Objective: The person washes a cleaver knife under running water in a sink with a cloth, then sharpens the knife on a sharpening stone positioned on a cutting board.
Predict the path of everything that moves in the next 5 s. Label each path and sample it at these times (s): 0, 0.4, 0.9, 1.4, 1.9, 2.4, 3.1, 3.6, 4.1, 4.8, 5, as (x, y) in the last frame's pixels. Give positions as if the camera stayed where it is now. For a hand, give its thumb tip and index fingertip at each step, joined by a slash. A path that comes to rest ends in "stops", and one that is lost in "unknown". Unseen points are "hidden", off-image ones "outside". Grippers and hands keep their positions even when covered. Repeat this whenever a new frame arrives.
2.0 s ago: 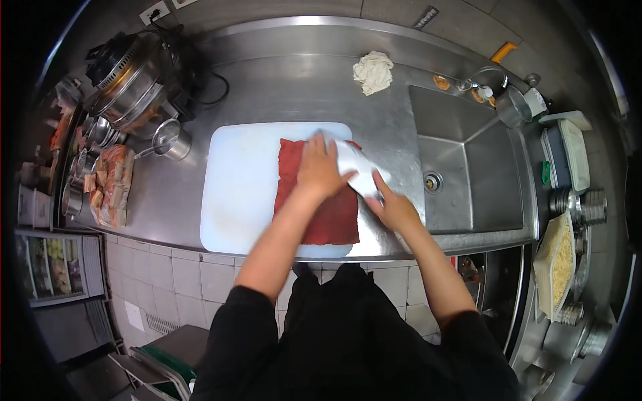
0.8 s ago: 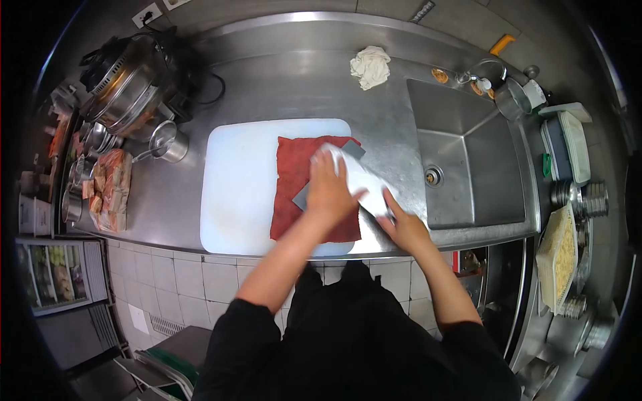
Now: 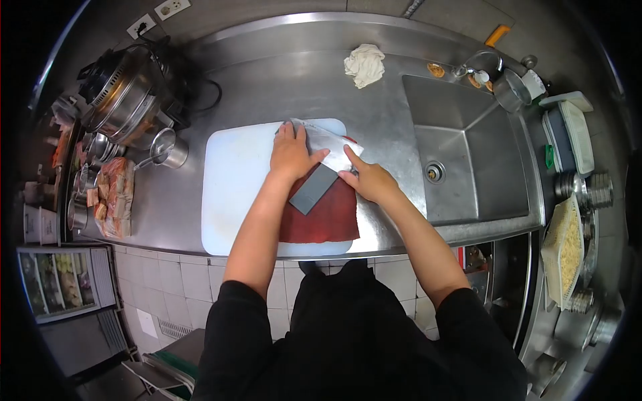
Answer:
steel cleaver: (324, 143) (331, 161) (322, 156) (313, 150) (313, 147) (313, 147) (347, 188) (346, 185) (346, 181) (317, 145) (353, 185)
left hand: (327, 156)/(301, 129) (334, 168)/(306, 140) (326, 164)/(296, 136) (320, 157)/(291, 132) (320, 156)/(292, 133) (319, 152)/(290, 128) (354, 200)/(325, 167) (350, 194)/(321, 162) (353, 191)/(325, 160) (323, 152)/(295, 127) (360, 197)/(334, 163)
right hand: (345, 180)/(351, 155) (352, 196)/(358, 167) (343, 187)/(348, 158) (338, 181)/(342, 152) (338, 180)/(341, 152) (337, 179)/(341, 152) (368, 220)/(372, 188) (370, 224)/(374, 191) (369, 220)/(375, 186) (336, 176)/(342, 149) (369, 219)/(377, 185)

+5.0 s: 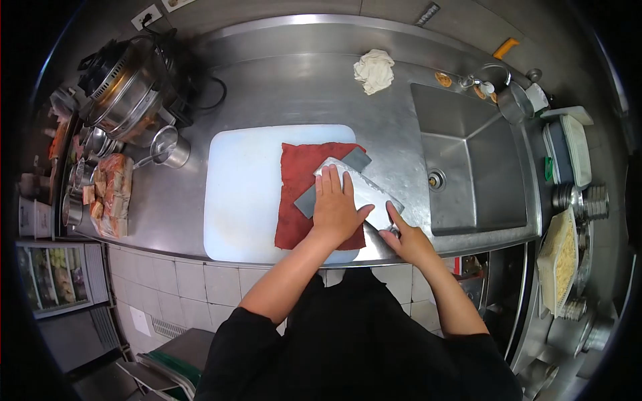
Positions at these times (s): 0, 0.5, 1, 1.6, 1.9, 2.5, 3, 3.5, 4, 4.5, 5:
steel cleaver: (362, 194) (358, 194) (355, 192) (325, 155) (351, 189) (336, 161) (326, 151) (363, 199) (357, 193) (358, 192) (352, 184)
left hand: (370, 207)/(345, 171) (366, 208)/(340, 173) (364, 208)/(336, 173) (331, 161)/(304, 135) (360, 202)/(332, 168) (342, 166)/(315, 136) (335, 212)/(317, 194) (372, 201)/(339, 167) (367, 198)/(335, 167) (369, 197)/(336, 164) (363, 189)/(331, 156)
right hand: (377, 228)/(386, 195) (376, 233)/(384, 201) (375, 232)/(382, 200) (346, 188)/(351, 159) (372, 227)/(378, 195) (356, 193)/(362, 164) (348, 179)/(353, 151) (383, 235)/(388, 204) (379, 229)/(384, 198) (380, 229)/(385, 198) (375, 219)/(380, 188)

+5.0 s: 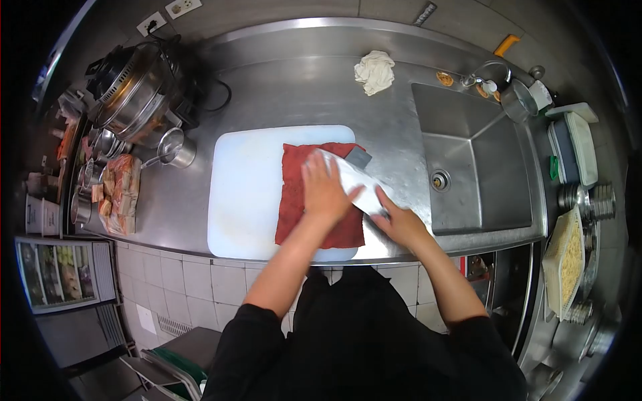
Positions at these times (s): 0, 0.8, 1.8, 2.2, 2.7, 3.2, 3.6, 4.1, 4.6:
left hand: (361, 187)/(330, 156) (360, 187)/(330, 156) (365, 199)/(336, 167) (356, 186)/(326, 155) (362, 194)/(333, 163) (367, 198)/(338, 167) (357, 187)/(327, 157) (360, 192)/(330, 161) (368, 201)/(338, 169)

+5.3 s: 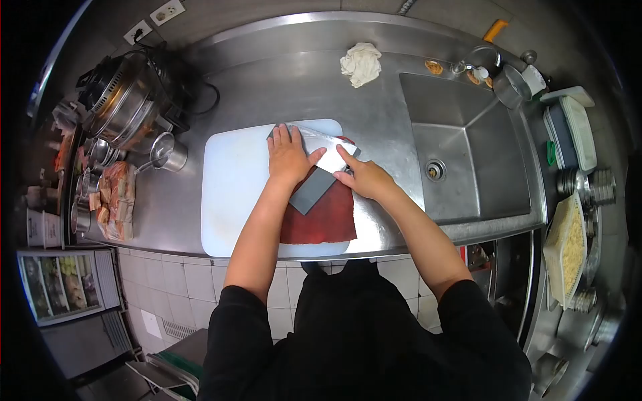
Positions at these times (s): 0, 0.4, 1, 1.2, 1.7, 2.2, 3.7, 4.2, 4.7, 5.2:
steel cleaver: (315, 147) (328, 158) (332, 147) (336, 175) (332, 180) (331, 189) (349, 190) (347, 181) (345, 178) (337, 169)
left hand: (324, 150)/(293, 127) (335, 161)/(305, 134) (320, 189)/(301, 171) (331, 173)/(304, 150) (340, 186)/(307, 155) (341, 196)/(309, 166) (356, 197)/(327, 162) (354, 188)/(325, 154) (352, 183)/(322, 150) unknown
right hand: (338, 176)/(341, 149) (350, 192)/(354, 160) (357, 185)/(367, 154) (357, 212)/(365, 180) (354, 220)/(361, 188) (352, 223)/(357, 191) (365, 230)/(375, 197) (364, 222)/(372, 189) (360, 219)/(370, 186) (352, 208)/(362, 178)

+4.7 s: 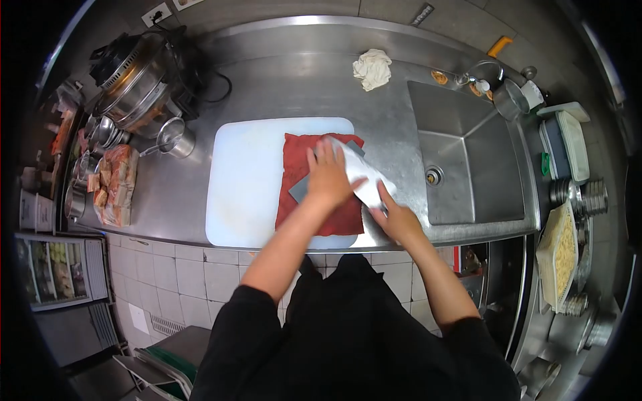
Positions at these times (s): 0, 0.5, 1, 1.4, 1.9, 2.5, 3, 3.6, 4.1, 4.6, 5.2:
steel cleaver: (357, 172) (350, 164) (346, 157) (359, 178) (354, 172) (343, 153) (343, 155) (362, 191) (364, 195) (364, 193) (344, 161)
right hand: (370, 212)/(380, 182) (363, 201)/(373, 174) (360, 192)/(369, 165) (372, 218)/(381, 187) (367, 212)/(376, 183) (358, 188)/(368, 161) (357, 191)/(368, 164) (374, 229)/(383, 199) (376, 233)/(386, 201) (378, 234)/(388, 203) (358, 196)/(368, 168)

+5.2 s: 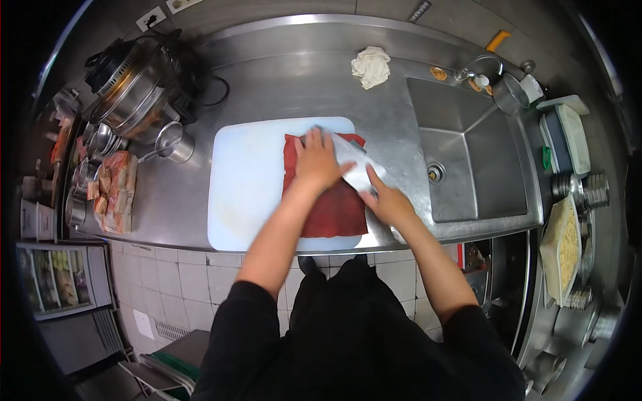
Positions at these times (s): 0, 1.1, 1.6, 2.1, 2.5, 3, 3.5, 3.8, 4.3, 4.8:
steel cleaver: (346, 160) (346, 154) (345, 158) (345, 160) (328, 143) (327, 146) (327, 148) (333, 163) (331, 158) (326, 152)
right hand: (362, 196)/(371, 168) (362, 190)/(372, 162) (362, 195)/(371, 166) (363, 196)/(372, 166) (347, 179)/(355, 153) (345, 178)/(353, 152) (345, 180)/(352, 155) (353, 199)/(359, 171) (349, 189)/(356, 162) (346, 186)/(352, 157)

